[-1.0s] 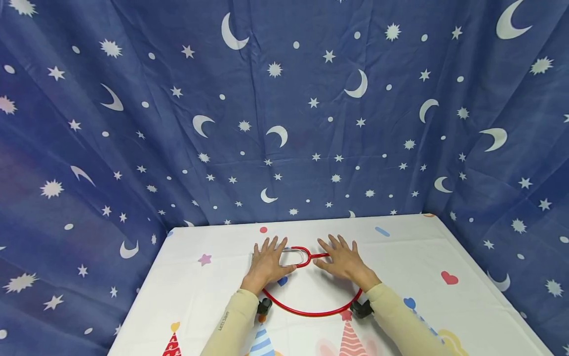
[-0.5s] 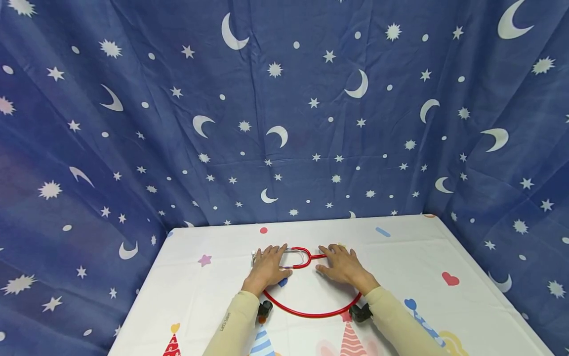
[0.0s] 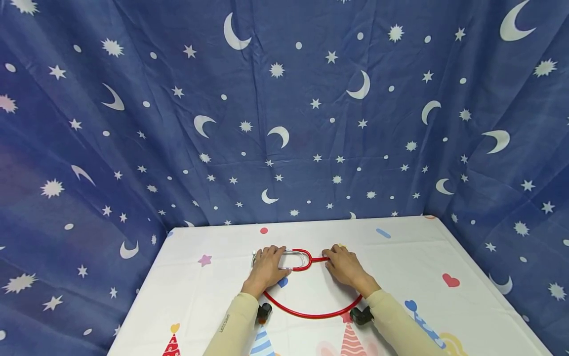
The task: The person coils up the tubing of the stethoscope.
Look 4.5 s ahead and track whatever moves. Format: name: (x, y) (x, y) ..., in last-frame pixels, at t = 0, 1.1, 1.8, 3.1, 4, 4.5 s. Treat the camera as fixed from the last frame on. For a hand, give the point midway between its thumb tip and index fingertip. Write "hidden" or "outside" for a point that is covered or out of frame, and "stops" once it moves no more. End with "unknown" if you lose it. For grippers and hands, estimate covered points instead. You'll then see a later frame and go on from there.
red stethoscope: (310, 260) (310, 250) (313, 252) (308, 249) (324, 268) (328, 270)
left hand: (287, 259) (282, 253) (285, 261) (280, 258) (298, 278) (303, 280)
right hand: (323, 259) (326, 250) (328, 249) (347, 247) (323, 234) (309, 240)

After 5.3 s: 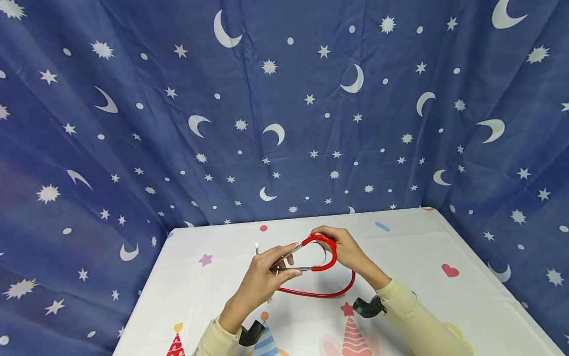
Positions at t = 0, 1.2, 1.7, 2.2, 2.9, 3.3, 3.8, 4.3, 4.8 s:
red stethoscope: (324, 259) (324, 266) (316, 262) (302, 247) (297, 246) (283, 241) (281, 240) (297, 248) (312, 260)
left hand: (299, 260) (307, 275) (301, 261) (290, 250) (284, 246) (271, 238) (268, 240) (282, 248) (296, 261)
right hand: (312, 239) (304, 246) (304, 261) (305, 270) (309, 280) (314, 281) (318, 272) (320, 253) (318, 242)

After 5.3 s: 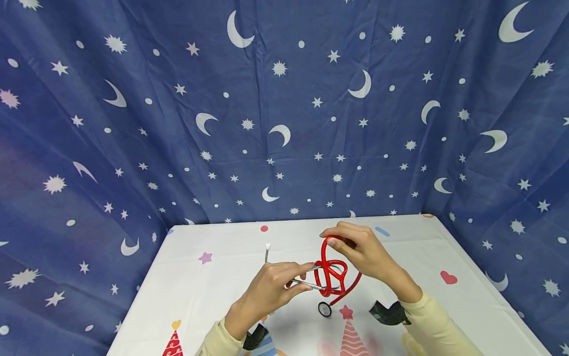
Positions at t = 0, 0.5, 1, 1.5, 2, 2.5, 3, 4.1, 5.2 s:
red stethoscope: (330, 277) (321, 261) (294, 238) (270, 223) (270, 226) (285, 239) (295, 249) (320, 276) (308, 252)
left hand: (313, 278) (305, 266) (283, 246) (264, 233) (263, 234) (275, 246) (284, 253) (306, 278) (298, 259)
right hand: (323, 242) (323, 253) (321, 261) (317, 273) (315, 287) (311, 294) (320, 277) (322, 246) (311, 258)

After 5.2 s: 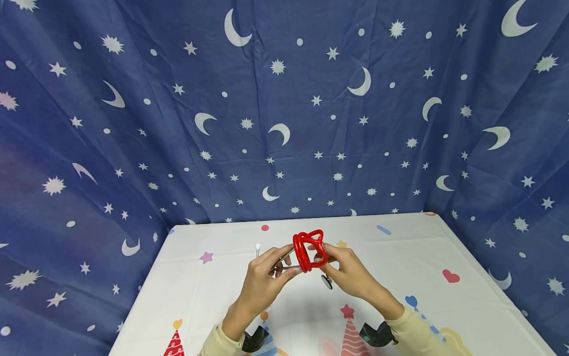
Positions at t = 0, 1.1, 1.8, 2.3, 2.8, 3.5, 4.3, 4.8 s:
red stethoscope: (308, 252) (293, 241) (300, 247) (304, 249) (305, 248) (306, 248) (310, 249) (310, 253)
left hand: (297, 259) (283, 248) (290, 254) (293, 257) (294, 256) (297, 256) (301, 258) (300, 260)
right hand: (311, 258) (310, 276) (309, 272) (315, 269) (318, 268) (318, 257) (325, 253) (320, 244)

